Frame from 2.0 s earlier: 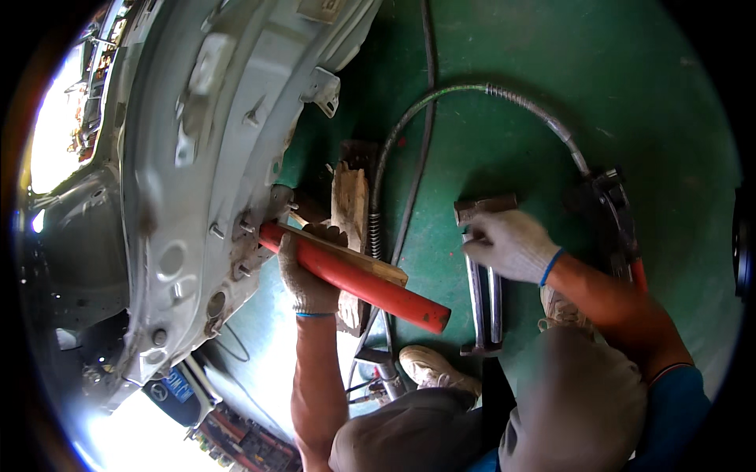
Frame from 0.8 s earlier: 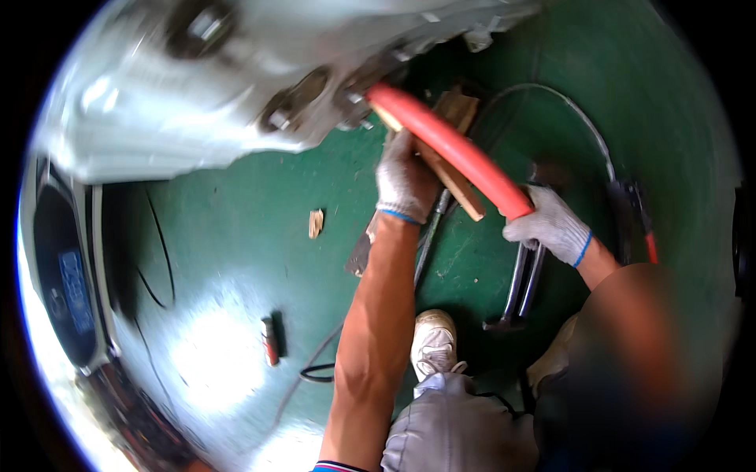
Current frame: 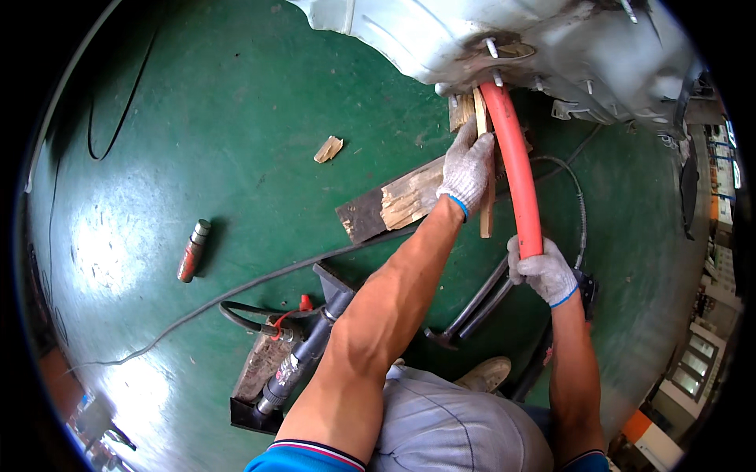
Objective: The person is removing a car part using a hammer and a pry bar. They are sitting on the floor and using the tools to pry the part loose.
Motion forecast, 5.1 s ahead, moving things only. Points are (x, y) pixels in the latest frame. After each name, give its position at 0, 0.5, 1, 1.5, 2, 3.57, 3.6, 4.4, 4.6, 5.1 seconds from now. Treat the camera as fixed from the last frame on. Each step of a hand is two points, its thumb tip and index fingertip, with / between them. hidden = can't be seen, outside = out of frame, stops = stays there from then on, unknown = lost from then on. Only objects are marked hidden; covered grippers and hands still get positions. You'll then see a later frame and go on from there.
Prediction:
red pry bar: (517, 169) (522, 180) (525, 183) (525, 184) (518, 180) stops
narrow wooden stick: (486, 163) (484, 172) (479, 168) (450, 158) (482, 165) (481, 175) (481, 175) (486, 169) stops
small sledgehammer: (501, 294) (501, 294) (501, 294) (501, 294) (501, 294) (501, 355) (501, 355) (492, 318) (489, 347) (497, 341)
left hand: (491, 135)/(489, 117) (494, 153)/(477, 134) (490, 149)/(471, 130) (467, 136)/(470, 121) (481, 124)/(489, 125) (468, 88)/(488, 104) (470, 88)/(491, 105) (481, 94)/(496, 114) (475, 95)/(490, 113) (486, 96)/(493, 113)
right hand: (522, 265)/(514, 247) (523, 280)/(519, 261) (533, 290)/(524, 269) (534, 291)/(523, 271) (520, 286)/(519, 267) (502, 344)/(491, 347) (503, 344)/(493, 348) (490, 312)/(492, 328) (491, 342)/(484, 348) (497, 335)/(489, 343)

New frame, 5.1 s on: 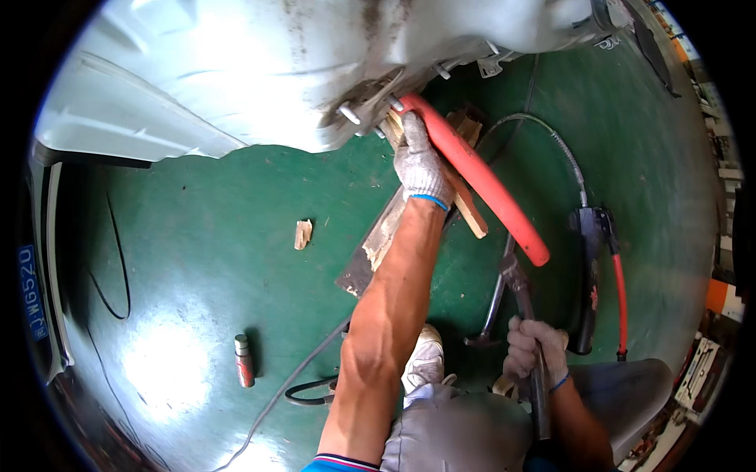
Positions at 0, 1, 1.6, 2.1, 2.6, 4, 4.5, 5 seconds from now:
small sledgehammer: (529, 324) (513, 305) (549, 371) (522, 325) (528, 301) (548, 349) (549, 359) (549, 355)
left hand: (406, 111)/(426, 115) (411, 113)/(423, 119) (399, 111)/(416, 112) (401, 112)/(412, 111) (396, 107)/(405, 105) (397, 107)/(410, 107) (398, 106)/(417, 110) (393, 104)/(404, 106)
right hand: (526, 320)/(521, 332) (497, 293)/(514, 314) (545, 354)/(545, 367) (517, 326)/(515, 332) (522, 292)/(525, 306) (539, 320)/(545, 334) (543, 334)/(549, 344) (541, 328)/(544, 339)

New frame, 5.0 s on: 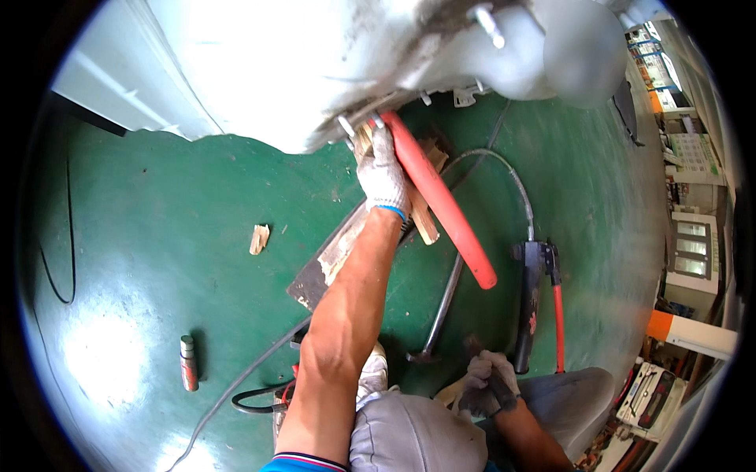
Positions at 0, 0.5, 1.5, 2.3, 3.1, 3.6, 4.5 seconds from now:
small sledgehammer: (490, 373) (492, 358) (478, 328) (493, 362) (462, 310) (489, 383) (503, 327)
left hand: (373, 125)/(380, 127) (373, 125)/(388, 129) (368, 122)/(387, 131) (374, 160)/(382, 155) (256, 125)/(283, 109) (249, 128)/(281, 110) (251, 109)/(286, 99)
right hand: (483, 348)/(486, 358) (491, 346)/(492, 353) (478, 326)/(481, 335) (487, 340)/(492, 351) (458, 285)/(464, 301) (475, 366)/(482, 377) (525, 359)/(526, 344)

